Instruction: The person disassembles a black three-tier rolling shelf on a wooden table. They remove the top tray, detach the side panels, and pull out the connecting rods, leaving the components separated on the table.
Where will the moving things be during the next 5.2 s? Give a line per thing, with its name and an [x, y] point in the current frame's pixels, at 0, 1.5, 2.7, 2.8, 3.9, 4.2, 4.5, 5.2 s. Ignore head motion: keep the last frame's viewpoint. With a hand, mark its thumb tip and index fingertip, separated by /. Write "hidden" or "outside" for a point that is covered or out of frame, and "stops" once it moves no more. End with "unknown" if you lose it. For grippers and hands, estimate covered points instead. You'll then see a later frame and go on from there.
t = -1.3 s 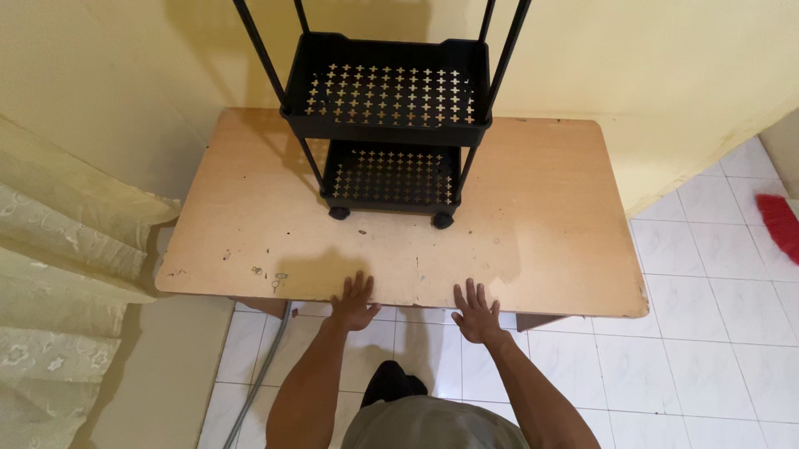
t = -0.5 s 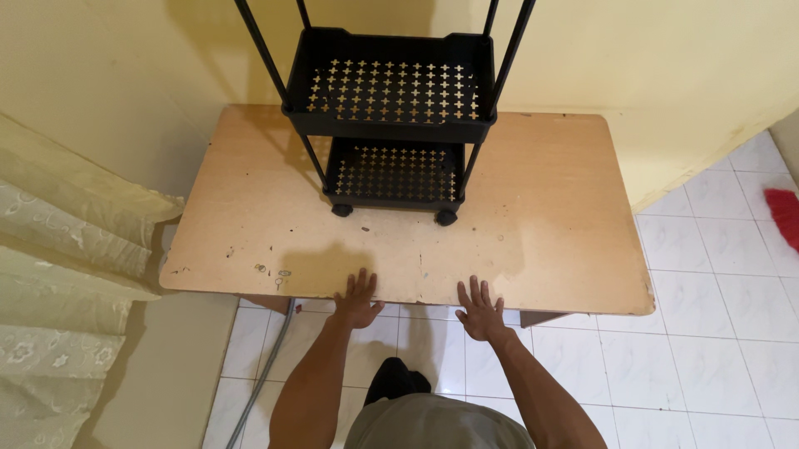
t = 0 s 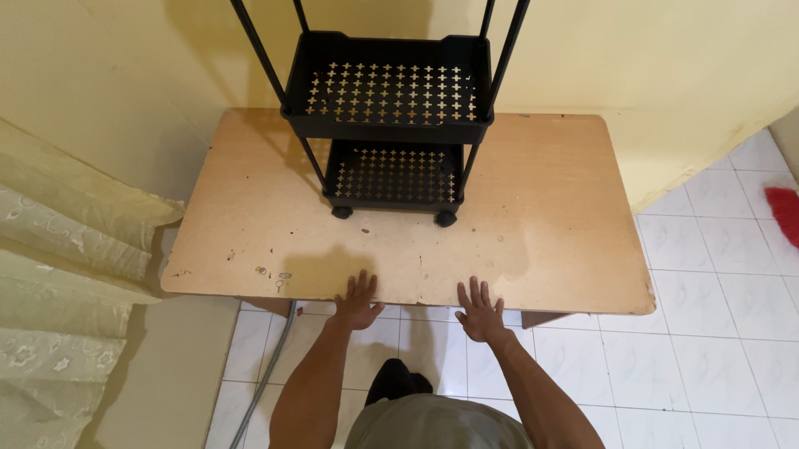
black tiered rolling shelf: [391, 106] [391, 106] outside outside outside outside [443, 1] [443, 9]
left hand: [382, 306]/[373, 276] [360, 186]/[349, 160] outside outside outside outside outside outside
right hand: [458, 313]/[461, 285] [490, 199]/[497, 179] outside outside outside outside outside outside

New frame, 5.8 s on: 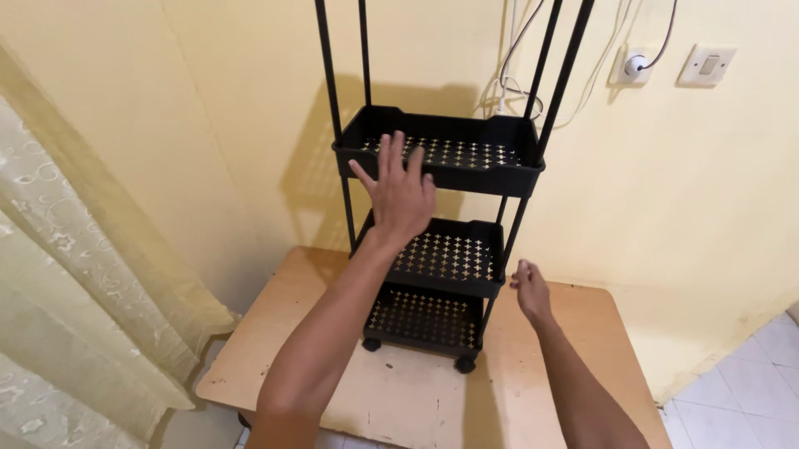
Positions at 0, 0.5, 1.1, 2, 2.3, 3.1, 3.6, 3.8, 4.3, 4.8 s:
black tiered rolling shelf: [439, 193] [440, 180] [444, 177] [469, 236] [481, 256] [509, 279] [505, 279] [502, 279] [460, 278] [393, 261]
left hand: [427, 176]/[417, 149] [528, 166]/[509, 149] [555, 159]/[535, 155] [441, 199]/[443, 208] [427, 229]/[430, 235] [427, 266]/[431, 275] [431, 268]/[430, 288] [428, 276]/[424, 288] [353, 293]/[349, 295] [270, 260]/[266, 263]
right hand: [522, 261]/[519, 263] [511, 268]/[491, 276] [520, 263]/[500, 262] [577, 250]/[605, 259] [564, 265]/[596, 270] [557, 278]/[589, 281] [557, 273]/[595, 266] [548, 274]/[580, 252] [422, 277]/[425, 271] [328, 272]/[331, 256]

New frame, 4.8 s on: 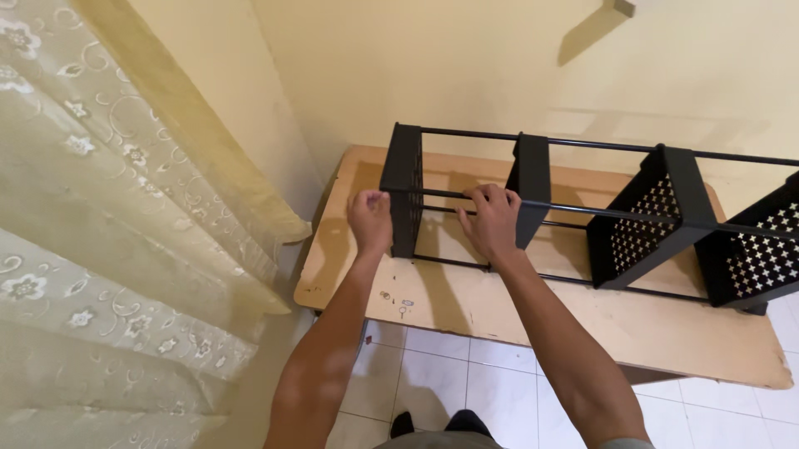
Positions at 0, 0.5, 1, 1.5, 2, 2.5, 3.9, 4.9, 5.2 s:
black tiered rolling shelf: [581, 212] [581, 214] [573, 210] [564, 206] [567, 209] [569, 210] [560, 212] [560, 209] [559, 203]
left hand: [386, 194]/[380, 196] [404, 181]/[395, 178] [409, 172]/[406, 180] [409, 168]/[404, 182] [409, 168]/[403, 179] [409, 168]/[403, 180] [408, 170]/[401, 182] [406, 165]/[399, 183] [405, 158]/[397, 175]
right hand: [460, 211]/[466, 194] [420, 206]/[428, 190] [416, 198]/[432, 194] [416, 197]/[434, 197] [414, 198]/[435, 199] [417, 199]/[438, 200] [414, 204]/[441, 204] [411, 200]/[428, 191] [408, 197]/[423, 193]

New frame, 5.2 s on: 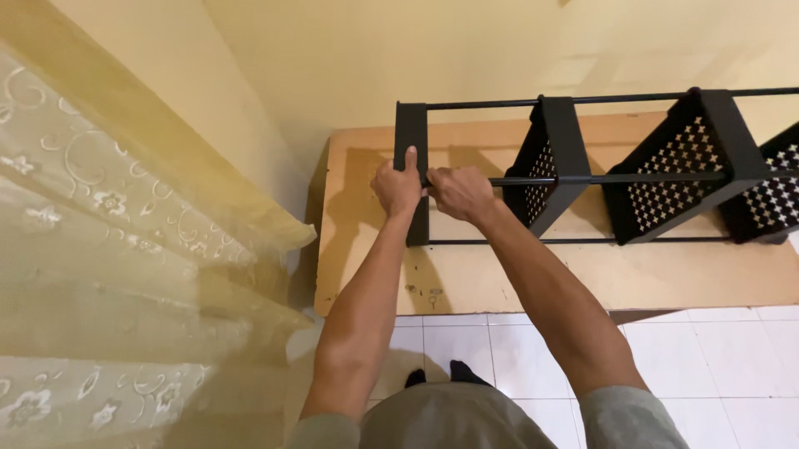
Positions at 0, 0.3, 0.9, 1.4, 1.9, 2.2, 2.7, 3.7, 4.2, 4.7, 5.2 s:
black tiered rolling shelf: [597, 175] [594, 184] [594, 186] [602, 180] [605, 180] [617, 181] [613, 186] [604, 173] stops
left hand: [414, 152]/[407, 171] [411, 150]/[404, 170] [409, 150]/[400, 174] [413, 148]/[404, 167] [417, 151]/[397, 152] [423, 133]/[395, 122] [421, 114]/[399, 104] [431, 97]/[418, 112] stops
right hand: [425, 195]/[440, 187] [425, 194]/[438, 185] [422, 194]/[440, 186] [423, 192]/[443, 184] [429, 177]/[447, 180] [464, 156]/[477, 157] [461, 134]/[473, 104] [434, 133]/[450, 115] stops

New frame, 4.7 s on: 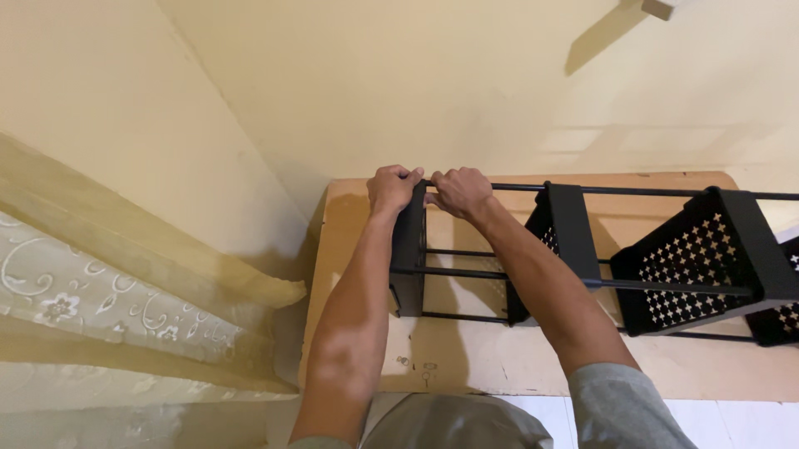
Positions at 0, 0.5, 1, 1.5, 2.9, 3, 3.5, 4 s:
black tiered rolling shelf: [595, 262] [596, 267] [594, 270] [602, 282] [600, 286] [599, 286] [605, 287] [613, 284]
left hand: [421, 171]/[413, 182] [421, 173]/[411, 183] [414, 195]/[380, 192] [409, 223]/[393, 232] [403, 224]/[388, 231] [404, 221]/[390, 232] [407, 223]/[394, 232] [410, 214]/[387, 194]
right hand: [422, 202]/[445, 187] [424, 206]/[445, 188] [432, 216]/[445, 211] [417, 277]/[432, 267] [407, 286]/[435, 276] [407, 285]/[435, 278] [411, 290]/[437, 277] [539, 267]/[563, 262]

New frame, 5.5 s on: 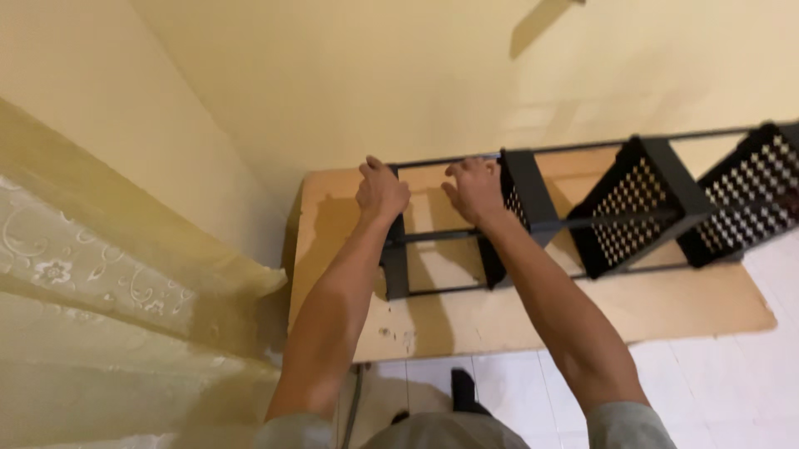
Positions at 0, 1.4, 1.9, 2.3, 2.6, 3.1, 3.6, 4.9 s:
black tiered rolling shelf: [568, 216] [563, 212] [562, 212] [564, 208] [567, 207] [571, 214] [557, 213] [617, 234]
left hand: [405, 188]/[365, 159] [397, 164]/[380, 155] [396, 161]/[377, 156] [395, 160]/[377, 154] [393, 162]/[376, 157] [385, 167]/[358, 142] [367, 188]/[355, 180] [509, 281]/[511, 274]
right hand: [444, 188]/[450, 175] [399, 167]/[408, 159] [397, 165]/[412, 162] [396, 163]/[411, 159] [396, 169]/[415, 160] [404, 176]/[415, 154] [416, 188]/[413, 153] [652, 299]/[673, 291]

